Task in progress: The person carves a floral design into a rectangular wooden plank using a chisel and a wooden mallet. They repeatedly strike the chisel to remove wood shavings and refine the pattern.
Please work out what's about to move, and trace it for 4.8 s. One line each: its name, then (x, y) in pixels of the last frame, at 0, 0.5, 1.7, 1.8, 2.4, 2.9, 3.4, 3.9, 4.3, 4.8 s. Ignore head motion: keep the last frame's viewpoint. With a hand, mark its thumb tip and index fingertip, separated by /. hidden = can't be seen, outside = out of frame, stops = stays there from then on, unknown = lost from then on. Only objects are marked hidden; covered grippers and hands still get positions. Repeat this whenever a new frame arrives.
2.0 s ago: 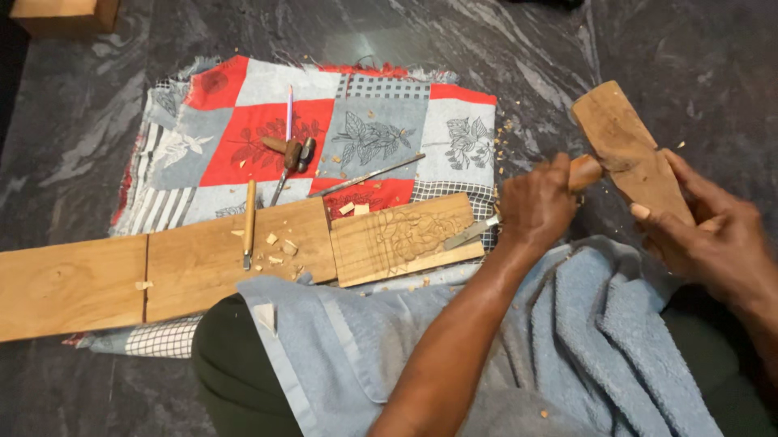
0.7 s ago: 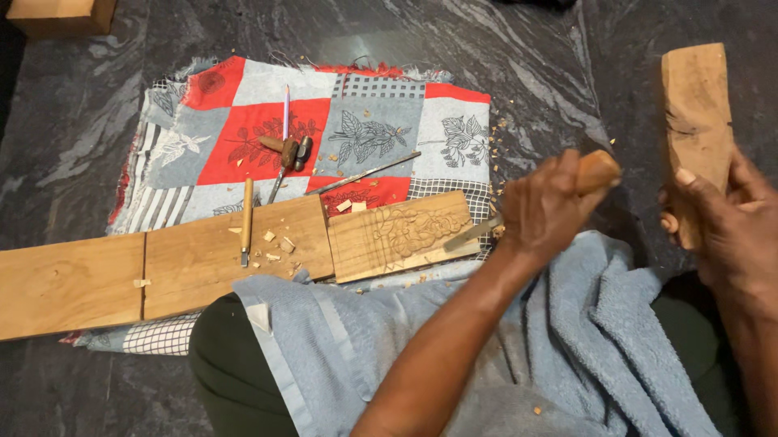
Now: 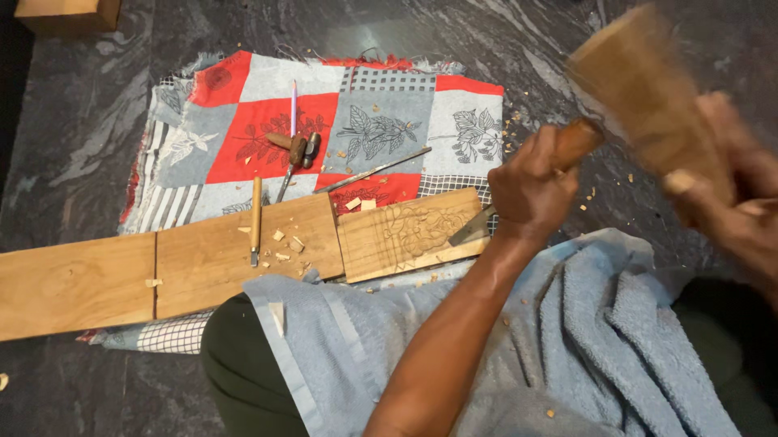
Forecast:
large chisel with orange-brown wooden handle: (573, 142) (572, 145) (599, 176) (596, 173) (589, 172) (627, 209) (606, 193) (597, 183) (579, 191) (590, 208)
wooden block mallet: (650, 112) (629, 124) (675, 135) (731, 113) (656, 151) (731, 123) (729, 126) (716, 135) (676, 174) (772, 171)
left hand: (570, 162)/(558, 141) (570, 167)/(556, 147) (586, 191)/(580, 169) (587, 190)/(578, 168) (578, 186)/(570, 169) (623, 222)/(609, 206) (610, 210)/(588, 189) (591, 200)/(579, 180) (568, 202)/(562, 188) (581, 214)/(575, 201)
right hand: (699, 156)/(698, 161) (660, 165)/(681, 106) (696, 185)/(706, 151) (701, 171)/(701, 151) (678, 188)/(684, 158) (726, 161)/(734, 118) (723, 161)/(739, 115) (712, 179)/(728, 137) (682, 220)/(690, 185) (742, 230)/(714, 261)

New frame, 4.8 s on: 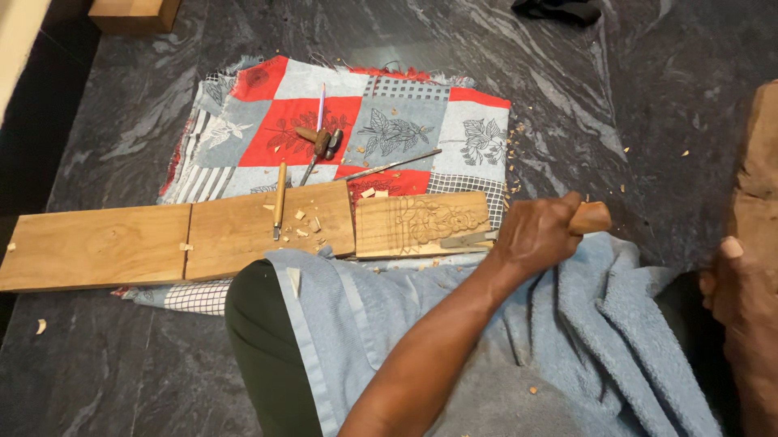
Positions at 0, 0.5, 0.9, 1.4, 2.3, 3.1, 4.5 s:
large chisel with orange-brown wooden handle: (586, 218) (590, 226) (586, 222) (596, 223) (593, 215) (590, 221) (568, 182)
wooden block mallet: (759, 194) (738, 213) (647, 231) (687, 225) (687, 230) (676, 230) (640, 181)
left hand: (577, 224)/(572, 211) (582, 235)/(576, 218) (571, 230)/(570, 213) (591, 231)/(584, 216) (589, 222)/(580, 211) (576, 229)/(576, 213) (553, 193)/(550, 177)
right hand: (729, 248)/(704, 278) (699, 267)/(704, 259) (639, 284)/(699, 232) (667, 276)/(702, 229) (671, 281)/(713, 231) (661, 276)/(681, 237) (638, 236)/(663, 189)

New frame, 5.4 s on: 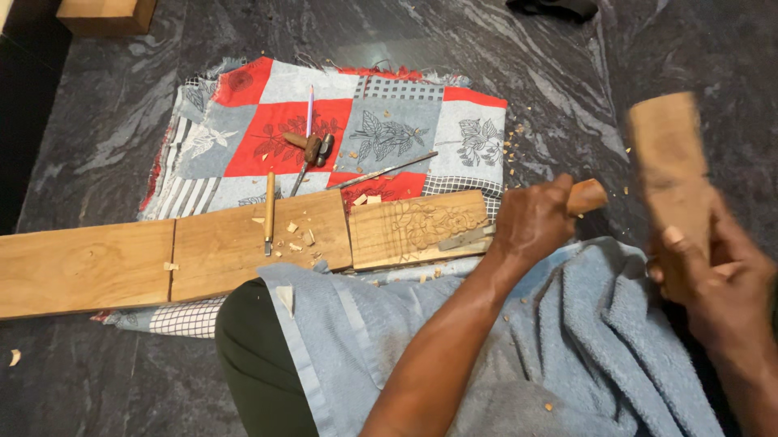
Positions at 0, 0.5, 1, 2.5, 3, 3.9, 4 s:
large chisel with orange-brown wooden handle: (582, 198) (577, 196) (582, 196) (597, 190) (569, 196) (591, 215) (577, 213)
wooden block mallet: (675, 183) (669, 185) (684, 180) (684, 182) (682, 182) (728, 204) (725, 204)
left hand: (566, 209)/(562, 198) (561, 203)/(563, 193) (580, 202)/(564, 192) (585, 208)/(574, 191) (562, 204)/(554, 192) (581, 220)/(571, 210) (573, 216)/(564, 208)
right hand: (665, 235)/(684, 187) (665, 225)/(678, 185) (666, 219)/(682, 178) (671, 225)/(687, 178) (666, 225)/(691, 173) (694, 251)/(737, 211) (692, 248)/(733, 214)

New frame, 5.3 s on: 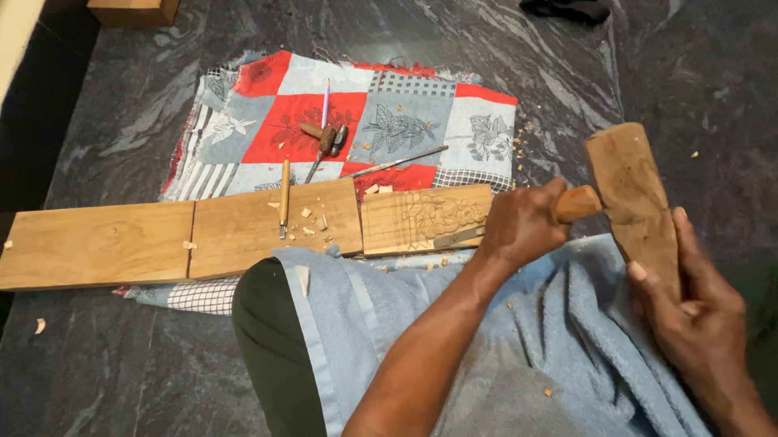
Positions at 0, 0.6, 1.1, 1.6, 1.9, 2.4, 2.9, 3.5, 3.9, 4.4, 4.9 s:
large chisel with orange-brown wooden handle: (574, 204) (570, 208) (600, 214) (582, 219) (582, 217) (563, 212) (577, 213) (573, 216) stops
wooden block mallet: (638, 216) (630, 217) (685, 206) (678, 208) (754, 205) (772, 200) (731, 207) (687, 214) (732, 212) (768, 223) (676, 212)
left hand: (569, 209)/(560, 199) (557, 216)/(556, 203) (577, 216)/(578, 211) (576, 225)/(563, 214) (572, 220)/(563, 214) (552, 220)/(551, 209) (568, 212)/(560, 209) (567, 219)/(562, 209) (562, 219)/(559, 208) (560, 222)/(556, 211) (554, 222)/(555, 205)
right hand: (662, 267)/(685, 242) (650, 258)/(670, 239) (667, 253)/(702, 206) (662, 250)/(697, 200) (692, 262)/(745, 223) (703, 263)/(741, 239) (673, 273)/(696, 261) (664, 265)/(679, 267) (651, 261)/(668, 276) (670, 263)/(693, 251) (654, 266)/(670, 232)

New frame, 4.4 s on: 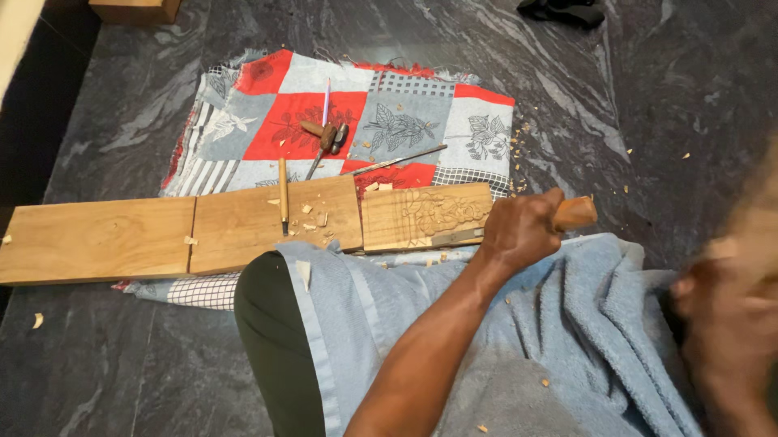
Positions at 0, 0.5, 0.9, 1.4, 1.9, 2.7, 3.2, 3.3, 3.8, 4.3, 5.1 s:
large chisel with orange-brown wooden handle: (570, 214) (564, 215) (553, 201) (585, 222) (583, 217) (576, 216) (615, 233) (609, 225) (586, 230) (581, 229) (577, 228)
wooden block mallet: (756, 225) (668, 214) (657, 216) (732, 221) (731, 222) (711, 205) (725, 215) (736, 213) (699, 220) (662, 228) (739, 220)
left hand: (556, 223)/(552, 212) (550, 223)/(551, 206) (564, 215)/(546, 199) (592, 235)/(570, 214) (582, 223)/(565, 214) (561, 224)/(559, 210) (593, 241)/(587, 223) (595, 234)/(588, 216) (572, 233)/(565, 223) (566, 234)/(564, 219) (561, 235)/(561, 218)
right hand: (662, 263)/(684, 252) (646, 266)/(662, 233) (635, 259)/(647, 222) (696, 257)/(719, 230) (691, 269)/(712, 254) (682, 250)/(682, 250) (701, 258)/(713, 243) (710, 264)/(679, 282) (702, 277)/(685, 290) (671, 271)/(667, 273) (676, 262)/(681, 258)

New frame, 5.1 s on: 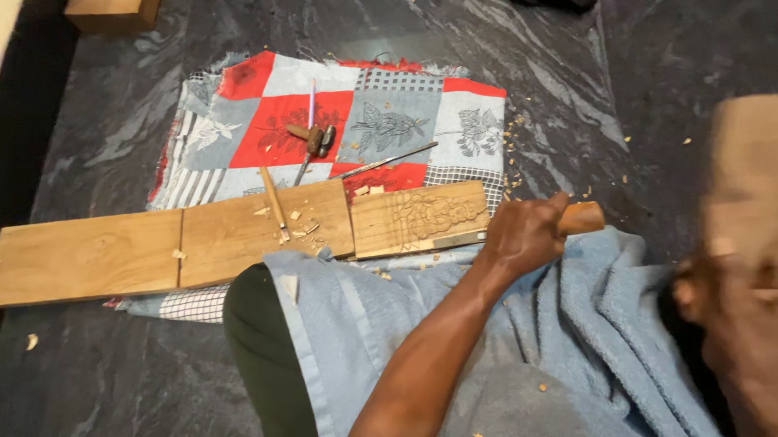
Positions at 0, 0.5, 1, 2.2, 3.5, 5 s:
large chisel with orange-brown wooden handle: (577, 218) (559, 219) (606, 223) (572, 184) (554, 165) (568, 167)
wooden block mallet: (744, 204) (622, 222) (748, 211) (691, 168) (639, 137) (734, 115)
left hand: (561, 227)/(560, 209) (546, 228)/(550, 208) (613, 237)/(591, 217) (569, 194)/(556, 181) (547, 184)/(536, 169) (559, 180)/(551, 169)
right hand: (680, 251)/(685, 245) (633, 266)/(652, 236) (729, 252)/(692, 273) (672, 222)/(667, 214) (640, 187)/(652, 150) (658, 196)/(666, 193)

